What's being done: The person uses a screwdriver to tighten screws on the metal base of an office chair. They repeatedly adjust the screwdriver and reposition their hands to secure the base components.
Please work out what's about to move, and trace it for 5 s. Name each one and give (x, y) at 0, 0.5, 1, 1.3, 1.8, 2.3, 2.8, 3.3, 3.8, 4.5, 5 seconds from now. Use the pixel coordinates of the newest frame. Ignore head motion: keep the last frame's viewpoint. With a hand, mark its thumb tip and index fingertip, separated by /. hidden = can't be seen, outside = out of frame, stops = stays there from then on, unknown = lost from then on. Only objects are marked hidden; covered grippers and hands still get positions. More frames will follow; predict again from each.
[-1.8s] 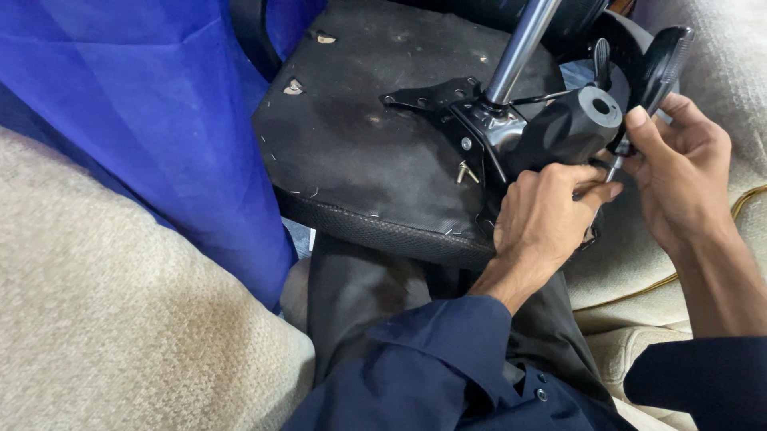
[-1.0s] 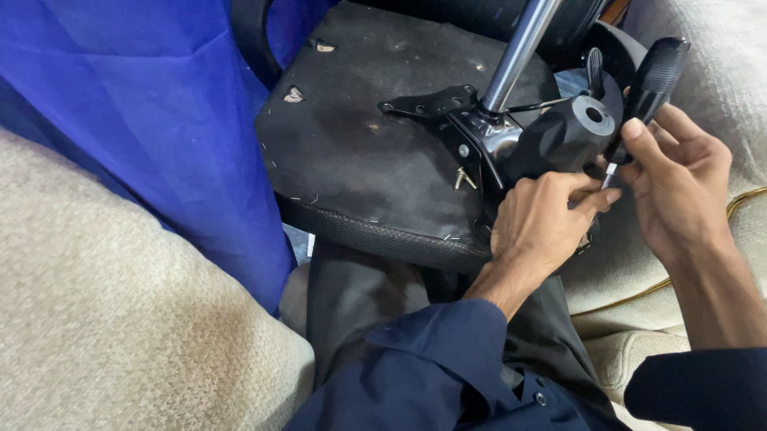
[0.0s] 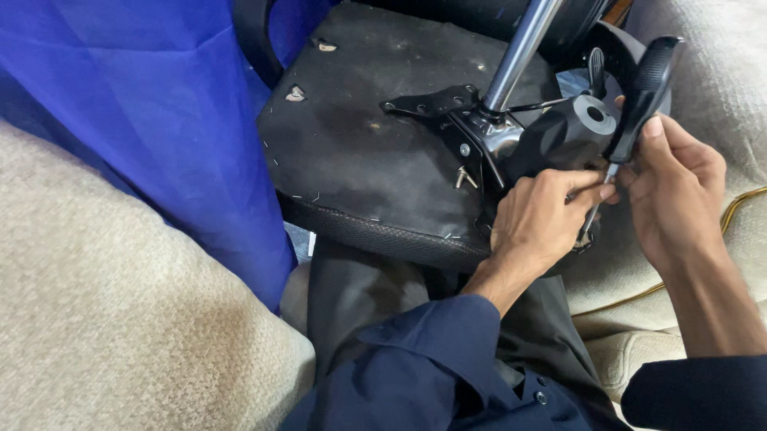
black-handled screwdriver: (634, 120) (632, 118) (641, 112) (638, 118) (642, 118) (637, 118) (653, 119) (643, 113) (641, 117) (632, 115) (640, 112)
left hand: (612, 189)/(608, 191) (621, 187)/(601, 191) (623, 193)/(602, 182) (612, 189)/(602, 180) (620, 195)/(600, 191) (617, 195)/(606, 179) (619, 198)/(608, 179) (625, 202)/(600, 197) (616, 186)/(607, 177) (615, 185)/(604, 184) (614, 196)/(604, 174)
right hand: (656, 118)/(621, 108) (644, 120)/(625, 111) (636, 120)/(616, 107) (653, 117)/(623, 108) (631, 119)/(612, 108) (663, 109)/(618, 106) (671, 111)/(610, 108) (631, 122)/(633, 103) (667, 114)/(618, 114) (633, 126)/(615, 120) (644, 119)/(624, 105)

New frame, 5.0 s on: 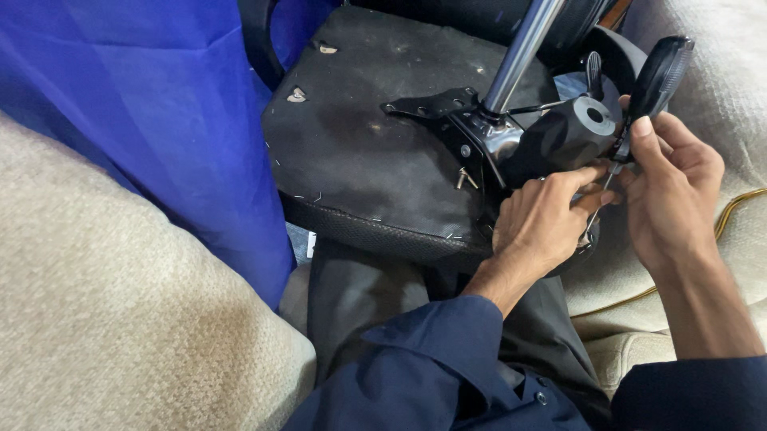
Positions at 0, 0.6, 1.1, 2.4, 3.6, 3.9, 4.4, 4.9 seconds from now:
left hand: (613, 195)/(603, 174) (621, 199)/(600, 187) (618, 189)/(604, 184) (610, 188)/(603, 179) (617, 194)/(594, 185) (604, 181)/(593, 185) (606, 187)/(589, 196) (609, 181)/(595, 189)
right hand: (643, 120)/(623, 106) (652, 115)/(638, 116) (666, 115)/(625, 111) (659, 114)/(612, 113) (629, 123)/(630, 111) (637, 121)/(607, 118) (616, 132)/(609, 117) (636, 129)/(603, 126)

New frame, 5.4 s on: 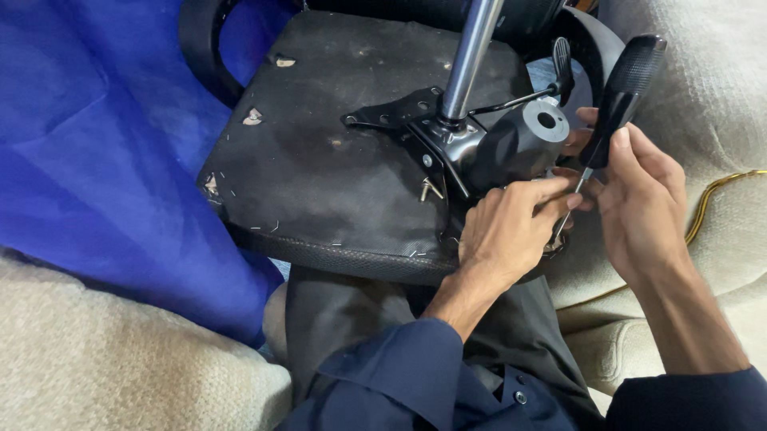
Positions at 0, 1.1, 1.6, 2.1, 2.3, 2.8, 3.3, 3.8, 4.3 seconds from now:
right hand: (625, 134)/(587, 123) (601, 129)/(597, 121) (598, 129)/(587, 116) (619, 122)/(587, 113) (611, 128)/(602, 112) (611, 121)/(591, 112) (627, 126)/(592, 120) (635, 126)/(579, 123) (628, 125)/(599, 123)

